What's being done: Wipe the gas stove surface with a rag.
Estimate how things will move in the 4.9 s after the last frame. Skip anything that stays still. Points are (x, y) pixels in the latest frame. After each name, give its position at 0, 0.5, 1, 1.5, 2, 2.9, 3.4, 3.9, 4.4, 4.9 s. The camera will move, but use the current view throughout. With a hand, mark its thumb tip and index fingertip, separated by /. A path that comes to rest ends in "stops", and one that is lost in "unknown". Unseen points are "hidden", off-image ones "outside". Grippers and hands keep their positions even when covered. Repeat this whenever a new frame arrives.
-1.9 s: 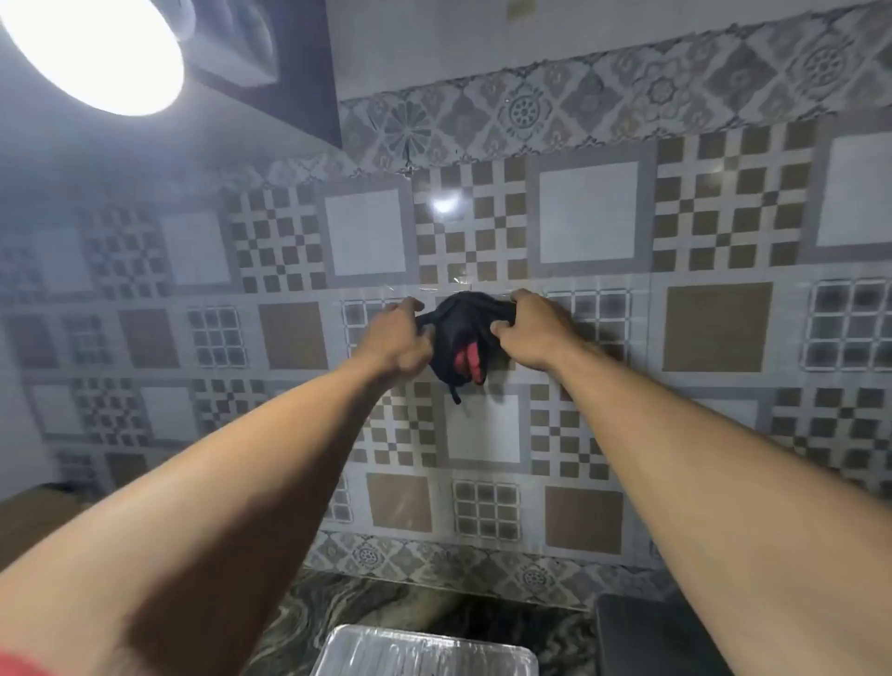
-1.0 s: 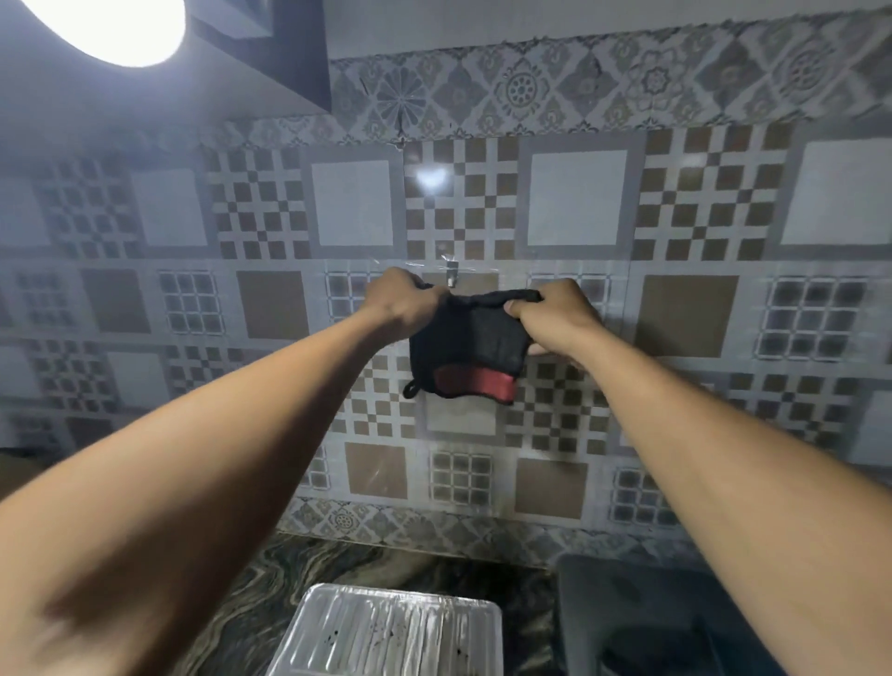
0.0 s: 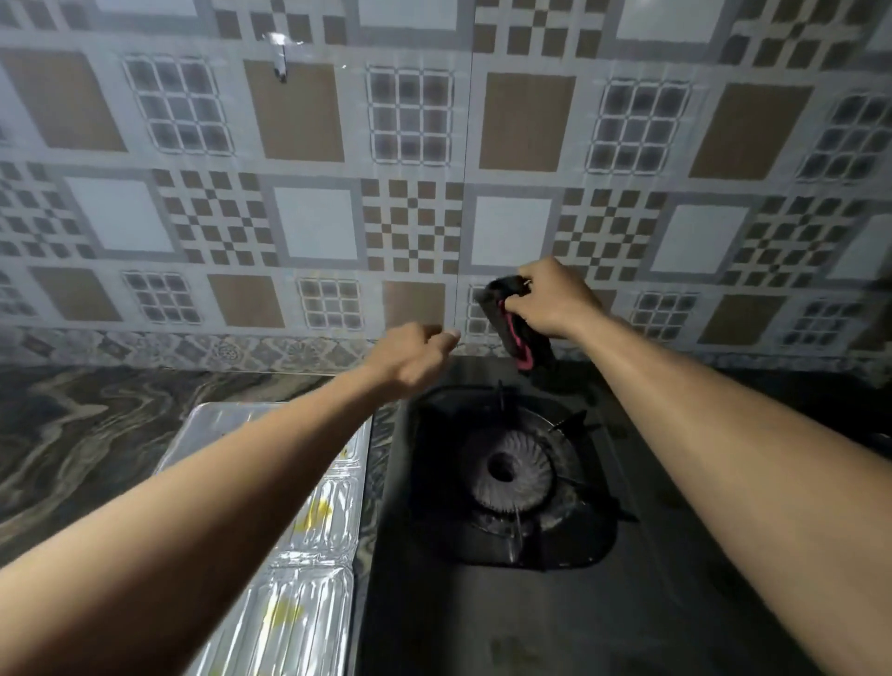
black and red rag: (513, 326) (463, 377) (452, 382) (483, 381) (549, 384) (690, 399) (643, 419) (626, 480) (748, 477) (636, 514)
left hand: (456, 328)/(445, 348) (491, 448)/(452, 392) (477, 440)/(451, 390) (477, 438)/(453, 388) (524, 434)/(479, 384) (600, 457)/(567, 397) (587, 461)/(564, 399) (592, 463)/(569, 407) (595, 468)/(573, 411) (598, 467)/(572, 412)
right hand: (510, 301)/(513, 306) (445, 360)/(446, 353) (426, 368)/(413, 359) (466, 365)/(447, 347) (536, 377)/(523, 362) (702, 408)/(705, 385) (653, 416)/(641, 389) (636, 481)/(622, 435) (766, 488)/(765, 450) (654, 520)/(639, 473)

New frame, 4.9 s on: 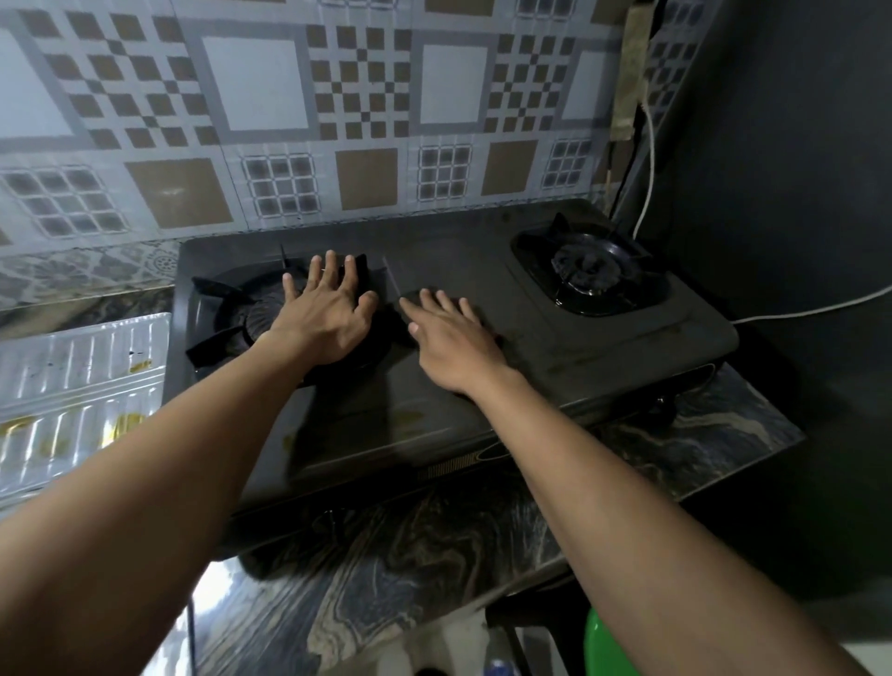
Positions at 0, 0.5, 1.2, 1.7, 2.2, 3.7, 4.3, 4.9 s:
black and red rag: (408, 323) (515, 320) (406, 403) (543, 341) (624, 325) (650, 252) (589, 206) (506, 205)
left hand: (370, 292)/(348, 255) (377, 296)/(357, 257) (383, 303)/(365, 266) (480, 324)/(456, 279) (535, 347)/(499, 299) (518, 320)/(486, 267) (532, 307)/(490, 256) (492, 305)/(455, 255)
right hand: (419, 322)/(409, 292) (526, 328)/(524, 298) (413, 410)/(398, 371) (558, 346)/(553, 314) (638, 331)/(637, 309) (648, 246)/(638, 239) (586, 198)/(581, 190) (515, 208)/(509, 211)

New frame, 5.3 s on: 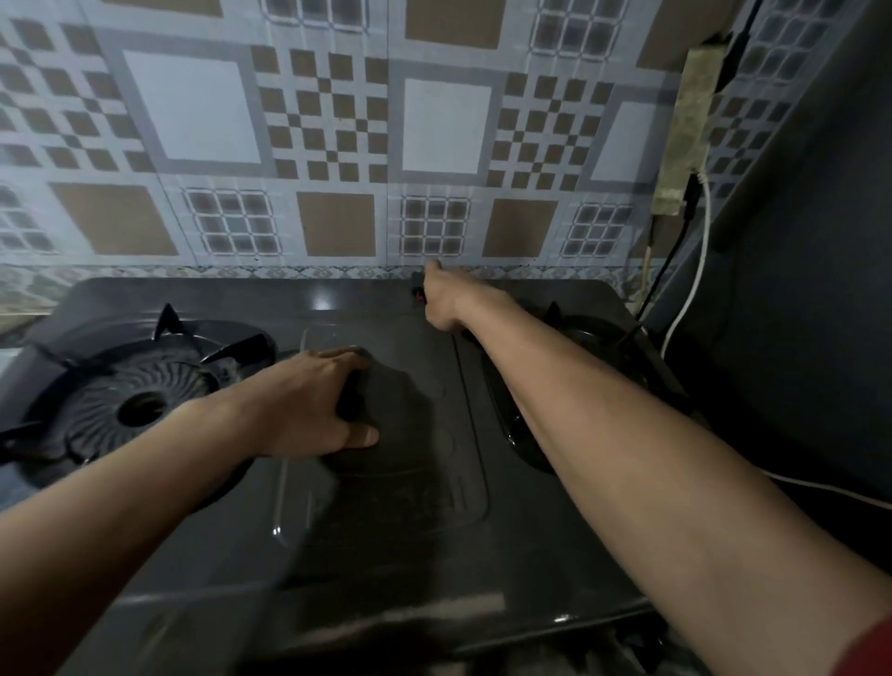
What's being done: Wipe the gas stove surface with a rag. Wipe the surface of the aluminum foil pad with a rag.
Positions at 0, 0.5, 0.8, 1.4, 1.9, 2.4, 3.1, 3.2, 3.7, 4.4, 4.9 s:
black and red rag: (421, 291) (410, 362) (314, 481) (50, 585) outside outside outside outside outside outside outside
left hand: (382, 431)/(378, 355) (305, 415)/(307, 377) (174, 419)/(172, 344) (89, 434)/(105, 361) (83, 428)/(120, 373) (66, 459)/(118, 372) outside outside outside outside outside
right hand: (443, 305)/(435, 258) (414, 355)/(387, 331) (311, 488)/(307, 430) (28, 628)/(100, 536) outside outside/(11, 605) outside outside outside outside outside

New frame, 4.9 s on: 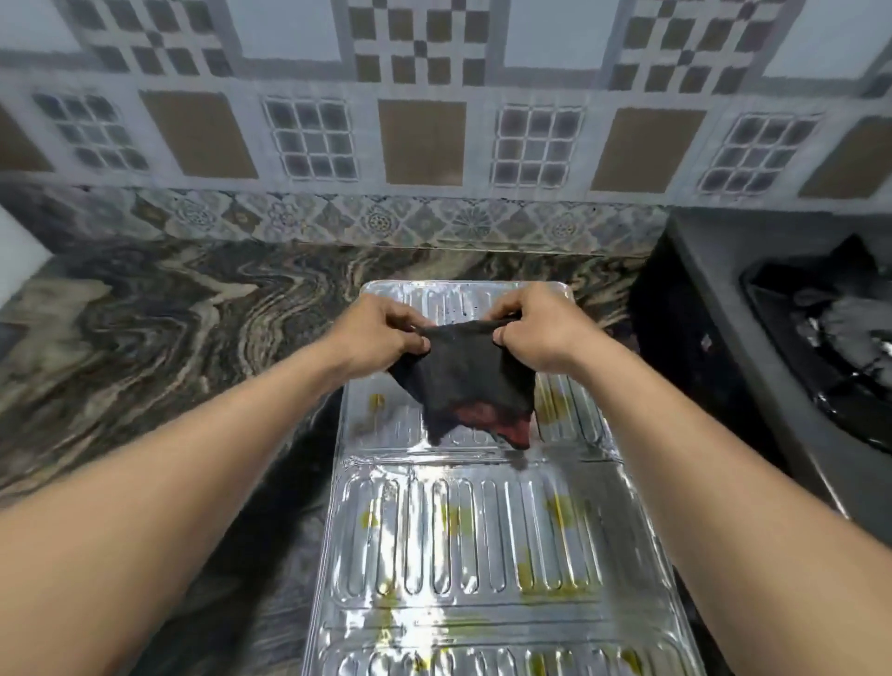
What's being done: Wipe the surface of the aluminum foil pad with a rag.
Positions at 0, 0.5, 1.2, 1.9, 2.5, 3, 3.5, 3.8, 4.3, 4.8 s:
black and red rag: (468, 376) (450, 348) (439, 338) (442, 321) (504, 322) (535, 336) (545, 390) (471, 390) (383, 419) (395, 405)
left hand: (423, 350)/(434, 340) (400, 322)/(404, 315) (370, 339)/(372, 292) (370, 340)/(372, 292) (381, 343)/(381, 297) (383, 369)/(378, 303) (374, 362)/(380, 304) (374, 363)/(378, 304) (372, 361)/(378, 305) (357, 364)/(355, 313)
right hand: (503, 333)/(481, 338) (454, 297)/(439, 269) (423, 326)/(420, 299) (416, 305)/(430, 275) (473, 307)/(489, 280) (502, 321)/(522, 295) (515, 372)/(533, 340) (440, 374)/(448, 341) (347, 436)/(339, 410) (365, 423)/(352, 392)

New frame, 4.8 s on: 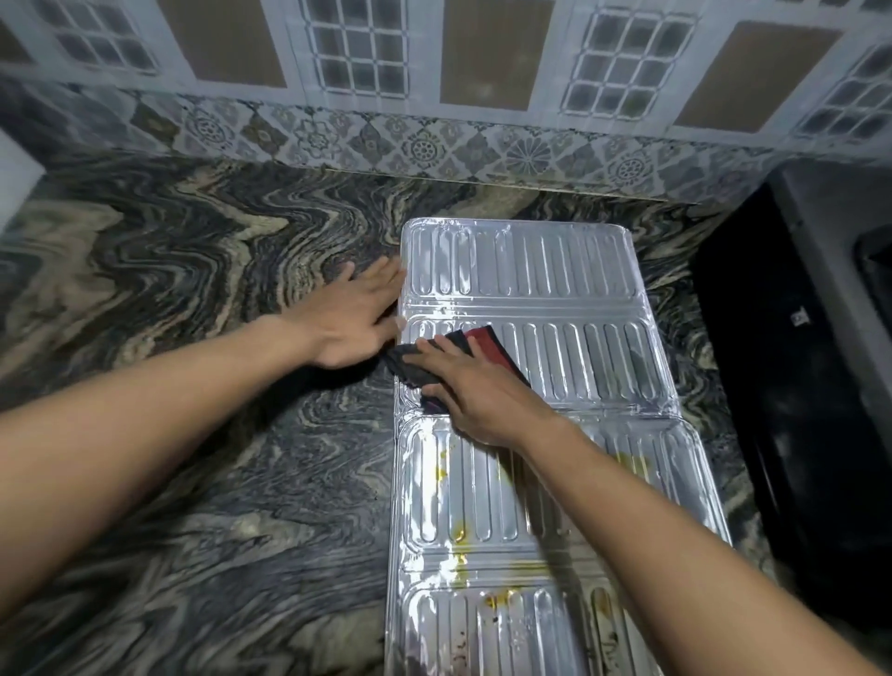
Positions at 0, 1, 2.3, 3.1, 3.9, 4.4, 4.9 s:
black and red rag: (454, 365) (533, 392) (538, 452) (626, 493) (655, 579) (479, 596) (584, 614)
left hand: (416, 320)/(408, 261) (416, 437)/(408, 301) (413, 436)/(429, 320) (413, 433)/(428, 321) (423, 517)/(453, 402) (408, 486)/(452, 394) (410, 489)/(454, 400)
right hand: (425, 383)/(408, 348) (521, 393)/(520, 344) (506, 447)/(517, 395) (610, 482)/(624, 433) (643, 573)/(665, 520) (445, 603)/(457, 528) (557, 612)/(566, 537)

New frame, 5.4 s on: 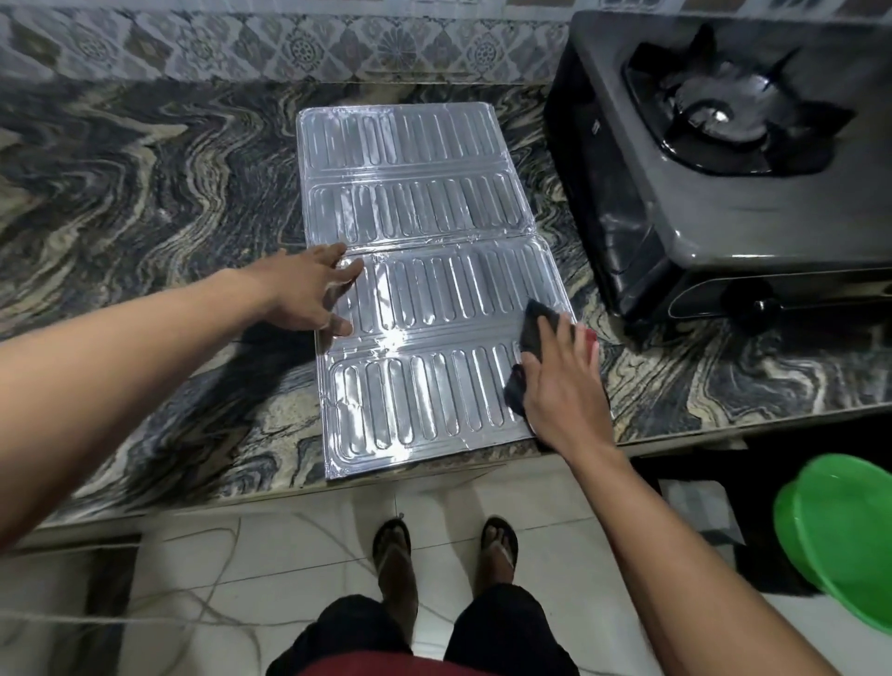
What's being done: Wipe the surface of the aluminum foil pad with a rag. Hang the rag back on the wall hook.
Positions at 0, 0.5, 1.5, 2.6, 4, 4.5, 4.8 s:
black and red rag: (549, 360) (354, 418) (556, 401) (689, 137) outside outside outside
left hand: (352, 330)/(362, 256) (351, 328)/(361, 256) (492, 361)/(474, 345) (668, 80)/(644, 55) outside outside outside
right hand: (531, 352)/(549, 319) (325, 427)/(326, 379) (539, 361)/(518, 311) (764, 94)/(769, 28) outside outside outside

